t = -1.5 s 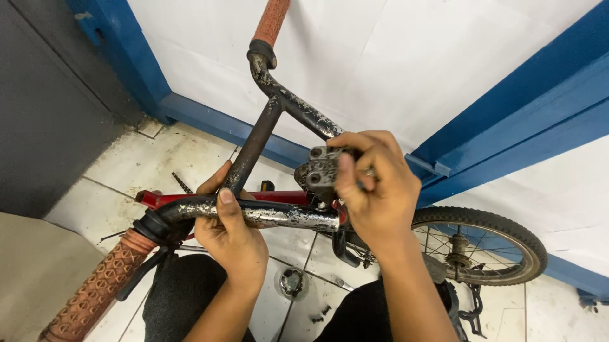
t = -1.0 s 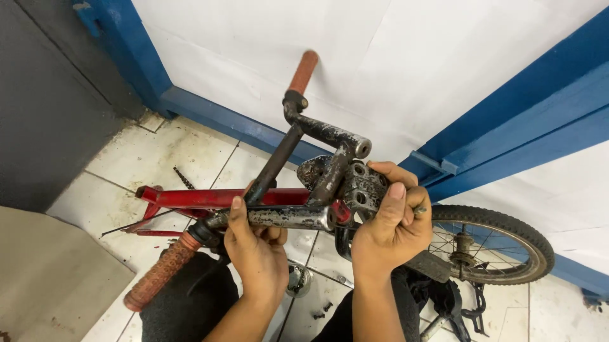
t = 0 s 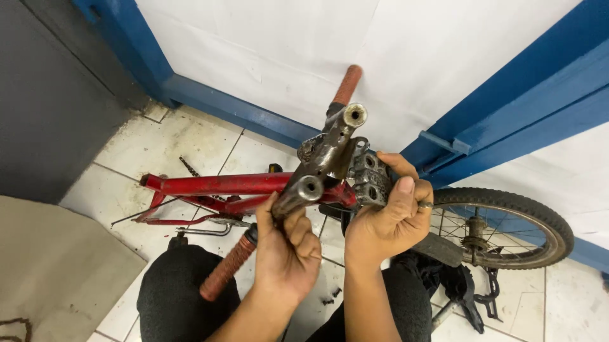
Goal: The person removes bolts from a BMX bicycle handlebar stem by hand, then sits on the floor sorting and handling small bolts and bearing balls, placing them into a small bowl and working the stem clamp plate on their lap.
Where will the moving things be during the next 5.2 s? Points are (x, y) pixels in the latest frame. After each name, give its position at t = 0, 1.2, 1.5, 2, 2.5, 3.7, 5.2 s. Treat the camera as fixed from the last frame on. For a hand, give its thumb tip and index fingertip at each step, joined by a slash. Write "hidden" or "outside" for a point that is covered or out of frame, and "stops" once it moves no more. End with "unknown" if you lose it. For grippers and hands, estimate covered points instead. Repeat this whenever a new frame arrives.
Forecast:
four-hole metal stem clamp plate: (373, 180) (375, 190) (374, 189) (383, 200) (412, 236) (367, 268) hidden
dark stem bolt: (425, 205) (428, 217) (424, 216) (420, 226) (431, 261) hidden hidden
left hand: (275, 196)/(286, 210) (273, 210)/(291, 239) (266, 205)/(294, 231) (314, 228)/(334, 228) (399, 244)/(398, 252) (348, 274)/(351, 281) (339, 299)/(338, 298)
right hand: (412, 184)/(397, 206) (416, 198)/(402, 213) (408, 190)/(399, 215) (407, 202)/(402, 227) (415, 248)/(430, 258) (369, 268)/(376, 275) (400, 332)/(403, 334)

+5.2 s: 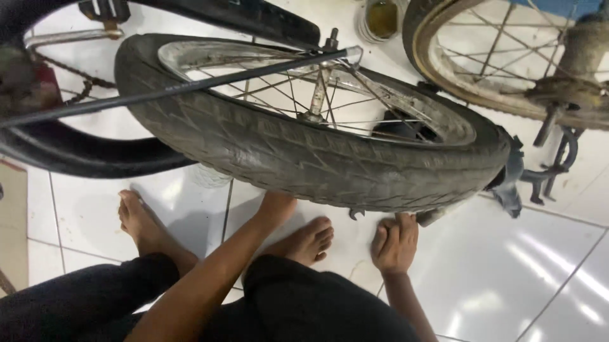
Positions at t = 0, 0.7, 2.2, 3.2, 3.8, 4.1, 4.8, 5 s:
four-hole metal stem clamp plate: hidden (292, 166) (285, 213) stops
left hand: (304, 182)/(306, 179) (279, 170)/(291, 177) (279, 214)/(260, 238) (238, 292)/(247, 273) (251, 266)/(251, 260) (253, 257)/(254, 249) (251, 264)/(250, 252) (249, 273)/(246, 260)
right hand: (378, 229)/(385, 227) (411, 211)/(409, 210) (316, 255)/(343, 240) (277, 268)/(269, 254) (280, 273)/(277, 258) (275, 259)/(270, 249) (265, 263)/(262, 256) (265, 262)/(261, 255)

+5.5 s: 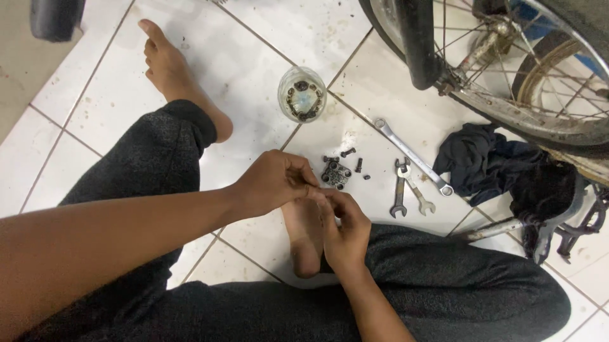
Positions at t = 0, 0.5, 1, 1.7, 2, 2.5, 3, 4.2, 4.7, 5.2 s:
clear plastic bowl with bearings: (302, 95) (302, 95) (302, 95) (302, 95) (309, 106) (315, 135) (316, 139) (314, 143) (306, 133) (308, 121)
dark stem bolt: (323, 193) (323, 194) (334, 201) hidden hidden hidden hidden (365, 169) (366, 174) (367, 179)
left hand: (321, 194)/(318, 188) (323, 200)/(325, 185) (337, 212)/(344, 193) (293, 98)/(269, 86) (286, 121)/(272, 135) (289, 134)/(275, 144) (294, 135)/(277, 144) (291, 144)/(276, 143) (281, 132)/(273, 151) (314, 143)/(285, 183)
right hand: (325, 196)/(321, 191) (330, 197)/(319, 194) (344, 194)/(327, 210) (364, 179)/(349, 198) (357, 177)/(339, 193) (358, 179)/(341, 193) (357, 180)/(340, 190) (373, 175)/(373, 169) (365, 179)/(367, 173) (367, 184)/(374, 180)

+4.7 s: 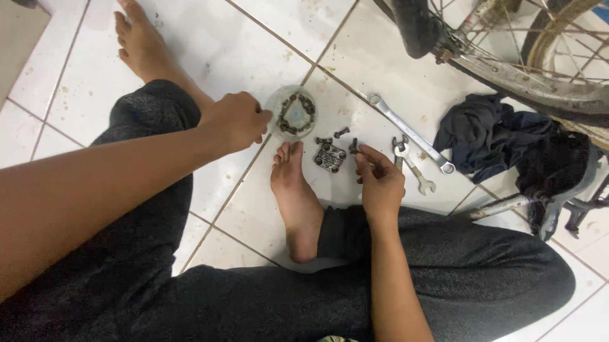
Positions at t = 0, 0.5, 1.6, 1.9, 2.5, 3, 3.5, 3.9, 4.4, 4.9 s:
clear plastic bowl with bearings: (293, 112) (293, 98) stops
dark stem bolt: (342, 132) (342, 132) (353, 180) (353, 198) (352, 178) (346, 179) (342, 180) (374, 144) (371, 143) (370, 141)
left hand: (267, 112)/(260, 134) (302, 122)/(274, 167) (355, 199)/(365, 182) (359, 201)/(350, 191) (340, 213)/(347, 186) (336, 188)/(341, 180) (339, 179)/(339, 172) (313, 171)/(302, 177) (315, 166)/(299, 168) (309, 162)/(304, 163)
right hand: (361, 158)/(362, 152) (362, 164)/(370, 159) (365, 186)/(359, 175) (366, 205)/(362, 191) (366, 195)/(358, 184) (379, 193)/(357, 178) (343, 185)/(346, 173) (378, 154)/(379, 151) (370, 151)/(379, 143) (351, 153)/(362, 145)

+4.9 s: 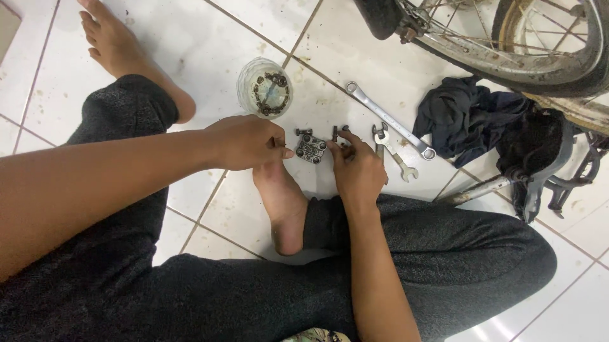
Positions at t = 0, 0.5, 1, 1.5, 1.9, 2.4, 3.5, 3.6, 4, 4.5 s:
dark stem bolt: (345, 145) (345, 145) (345, 145) (345, 145) (345, 145) (345, 145) (341, 145) (344, 146) (338, 156) (338, 156)
dark stem bolt: (335, 134) (336, 133) (335, 134) (369, 135) hidden hidden hidden hidden (351, 146) (325, 150)
left hand: (284, 153)/(281, 154) (279, 153)/(278, 151) (254, 154)/(235, 157) (258, 152)/(254, 156) (260, 151)/(257, 152) (260, 150)/(260, 153) (263, 148)/(259, 152) (261, 149)/(257, 153) (259, 148)/(257, 153) (287, 160)/(308, 142)
right hand: (329, 143)/(340, 135) (339, 143)/(340, 139) (344, 139)/(344, 140) (384, 138)/(362, 148) (355, 143)/(357, 146) (357, 146)/(360, 143) (349, 146)/(357, 141) (349, 147)/(358, 142) (345, 149)/(355, 145) (326, 155)/(328, 150)

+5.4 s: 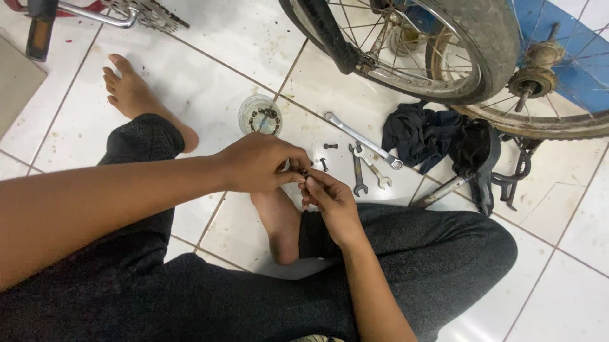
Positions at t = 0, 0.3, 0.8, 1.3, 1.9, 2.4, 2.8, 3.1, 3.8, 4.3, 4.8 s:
dark stem bolt: (304, 174) (308, 173) (310, 173) (309, 179) (308, 172) (296, 171) (297, 172) (296, 172) (316, 161) (319, 170) (315, 169)
left hand: (305, 178)/(304, 172) (309, 181)/(308, 170) (308, 186)/(307, 173) (306, 191)/(314, 179) (304, 180)/(309, 168) (290, 177)/(286, 168) (294, 176)/(293, 170) (295, 179)/(293, 172) (312, 165)/(307, 156) (317, 172)/(322, 167) (312, 174)/(319, 169)
right hand: (310, 181)/(301, 173) (315, 181)/(302, 174) (314, 181)/(302, 180) (313, 183)/(301, 184) (313, 176)/(298, 173) (304, 176)/(300, 167) (305, 176)/(297, 170) (303, 178)/(295, 171) (322, 171)/(322, 157) (331, 176)/(323, 162) (320, 178)/(302, 171)

